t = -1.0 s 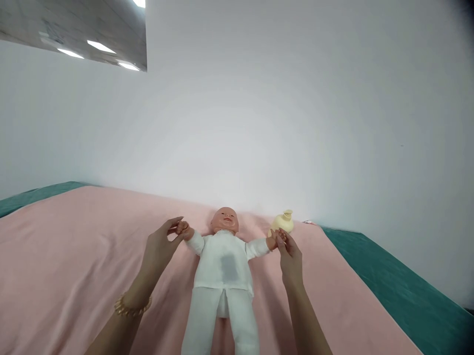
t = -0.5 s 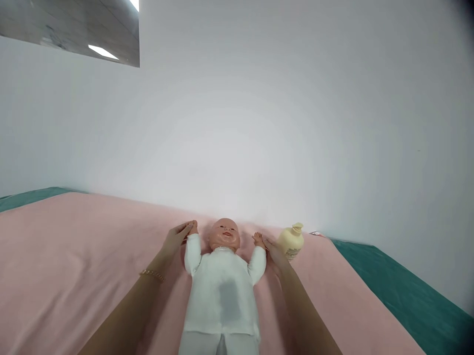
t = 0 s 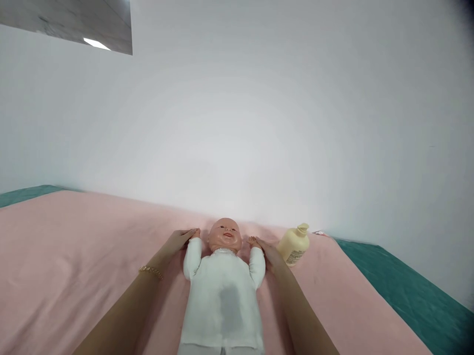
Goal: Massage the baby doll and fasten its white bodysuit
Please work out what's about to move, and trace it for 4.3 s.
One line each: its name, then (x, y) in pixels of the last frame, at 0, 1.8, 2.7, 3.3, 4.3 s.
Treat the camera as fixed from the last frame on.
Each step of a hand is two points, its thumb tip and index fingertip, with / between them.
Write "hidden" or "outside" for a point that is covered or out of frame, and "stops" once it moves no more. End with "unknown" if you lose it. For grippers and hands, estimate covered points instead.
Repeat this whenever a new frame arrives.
left hand: (200, 230)/(199, 237) (142, 340)/(148, 323) (134, 336)/(137, 317) (128, 287)/(133, 276) (132, 277)/(136, 271)
right hand: (252, 236)/(250, 239) (295, 351)/(296, 328) (307, 350)/(307, 331) (308, 310)/(303, 299) (313, 302)/(304, 294)

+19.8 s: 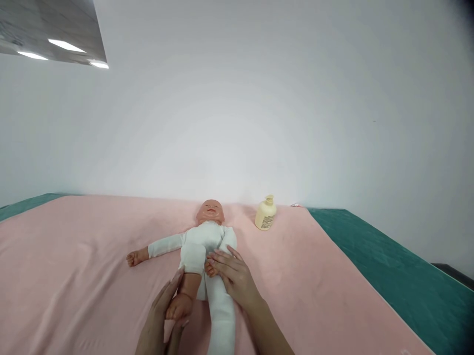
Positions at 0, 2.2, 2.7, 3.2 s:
right hand: (221, 267)/(208, 262) (269, 243)/(273, 241) (235, 256)/(233, 244) (225, 264)/(210, 261)

